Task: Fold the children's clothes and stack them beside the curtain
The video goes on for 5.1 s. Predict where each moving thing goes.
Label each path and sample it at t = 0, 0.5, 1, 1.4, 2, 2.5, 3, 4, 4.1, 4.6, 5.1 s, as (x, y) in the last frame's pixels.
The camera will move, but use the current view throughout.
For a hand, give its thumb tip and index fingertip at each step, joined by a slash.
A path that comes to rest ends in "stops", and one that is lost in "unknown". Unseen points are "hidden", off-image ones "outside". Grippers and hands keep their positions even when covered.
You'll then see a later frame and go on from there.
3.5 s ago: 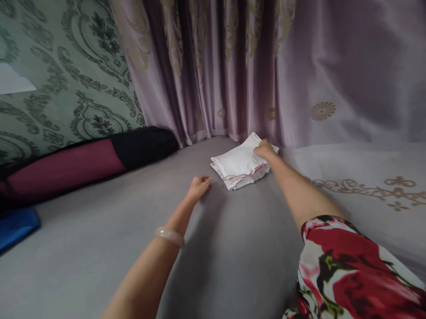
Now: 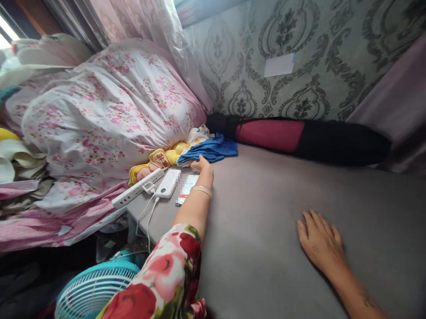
blue Pepsi T-shirt: (210, 149) (212, 149) (216, 147) (243, 150) (283, 186) (283, 189) (306, 209) (286, 242) (286, 243) (289, 238) (299, 229)
left hand: (200, 156)/(198, 159) (198, 152)/(200, 152) (206, 142)/(207, 143) (249, 148)/(250, 147) (319, 198)/(310, 200) (316, 211)/(320, 209) (274, 170)/(279, 167) (278, 196)/(272, 197) (277, 197)/(273, 196) (275, 192)/(267, 194) (282, 185)/(276, 187)
right hand: (301, 223)/(304, 213) (302, 223)/(305, 213) (302, 223)/(305, 213) (301, 223)/(304, 214) (315, 216)/(317, 208) (328, 215)/(318, 212) (425, 218)/(422, 227) (326, 225)/(322, 223) (328, 225)/(323, 225) (338, 220)/(335, 226) (393, 244)/(374, 236)

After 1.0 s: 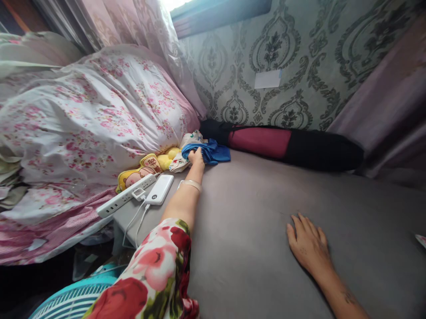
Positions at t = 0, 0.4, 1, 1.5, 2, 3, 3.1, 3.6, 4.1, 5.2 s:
blue Pepsi T-shirt: (209, 152) (235, 155) (273, 191) (273, 194) (294, 212) (277, 246) (277, 247) (279, 242) (289, 232) (296, 160)
left hand: (200, 148)/(200, 149) (241, 154)/(241, 154) (305, 202)/(297, 204) (303, 214)/(306, 213) (264, 176)/(269, 173) (268, 201)/(263, 202) (267, 201)/(263, 201) (265, 197)/(258, 199) (272, 190)/(266, 192) (280, 97)/(278, 95)
right hand: (291, 226)/(293, 217) (290, 227)/(292, 217) (302, 219)/(304, 212) (313, 217)/(304, 216) (390, 217)/(389, 226) (312, 228)/(308, 225) (313, 228)/(310, 227) (322, 223)/(320, 228) (367, 242)/(352, 236) outside

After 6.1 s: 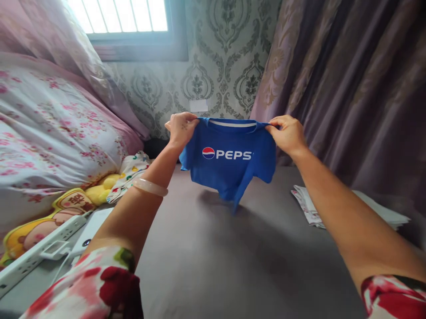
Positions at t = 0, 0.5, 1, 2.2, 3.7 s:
blue Pepsi T-shirt: (228, 161) (241, 200) (233, 172) (229, 169) (229, 233)
left hand: (197, 119)/(196, 119) (210, 137)/(206, 136) (208, 133)/(207, 133) (203, 130)/(205, 130) (205, 189)/(210, 183)
right hand: (266, 125)/(266, 125) (266, 141)/(268, 142) (274, 150)/(270, 151) (265, 126)/(263, 130) (245, 190)/(244, 183)

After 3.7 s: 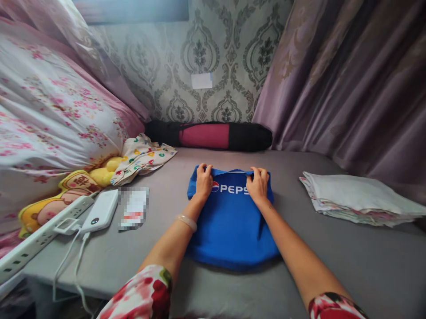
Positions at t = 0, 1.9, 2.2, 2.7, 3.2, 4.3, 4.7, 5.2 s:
blue Pepsi T-shirt: (232, 217) (228, 213) (228, 209) (228, 211) (228, 210) (226, 208) (231, 204) (232, 207)
right hand: (250, 176)/(250, 169) (263, 175)/(266, 177) (266, 172)/(266, 175) (263, 177)/(264, 176) (269, 175)/(271, 173) (277, 178)/(278, 178) (274, 215)/(277, 222) (271, 239)/(266, 235)

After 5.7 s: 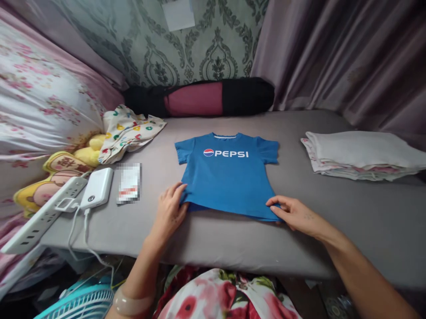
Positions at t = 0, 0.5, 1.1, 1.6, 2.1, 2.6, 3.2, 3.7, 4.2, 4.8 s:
left hand: (185, 202)/(189, 187) (167, 205)/(178, 189) (174, 209)/(176, 208) (221, 177)/(219, 166) (216, 168)/(211, 159) (223, 150)/(217, 142) (221, 139)/(217, 133) (221, 139)/(217, 134) (221, 138)/(215, 133) (225, 140)/(225, 137)
right hand: (269, 206)/(266, 206) (272, 205)/(268, 203) (278, 207)/(274, 207) (226, 186)/(225, 173) (240, 173)/(244, 161) (233, 151)/(237, 143) (235, 137)/(239, 132) (231, 151)/(235, 143) (253, 181)/(248, 168) (273, 187)/(264, 178)

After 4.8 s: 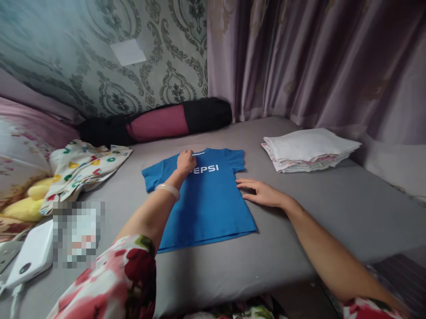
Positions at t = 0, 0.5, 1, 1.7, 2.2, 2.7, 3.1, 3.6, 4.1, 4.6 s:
blue Pepsi T-shirt: (203, 197) (203, 198) (197, 197) (197, 197) (196, 196) (196, 198) (196, 198) (197, 197) (196, 197) (194, 200)
left hand: (194, 157)/(194, 154) (244, 161)/(240, 161) (241, 162)/(240, 159) (227, 150)/(224, 151) (211, 155)/(207, 156) (209, 160)/(201, 151) (209, 163)/(211, 160) (227, 170)/(228, 164) (228, 169)/(228, 161) (218, 170)/(217, 161)
right hand: (243, 196)/(234, 188) (243, 191)/(243, 193) (241, 203)/(239, 206) (243, 219)/(240, 216) (244, 221)/(226, 204) (239, 233)/(222, 213) (227, 235)/(223, 225) (226, 229)/(224, 234) (227, 237)/(231, 247) (227, 215)/(218, 200)

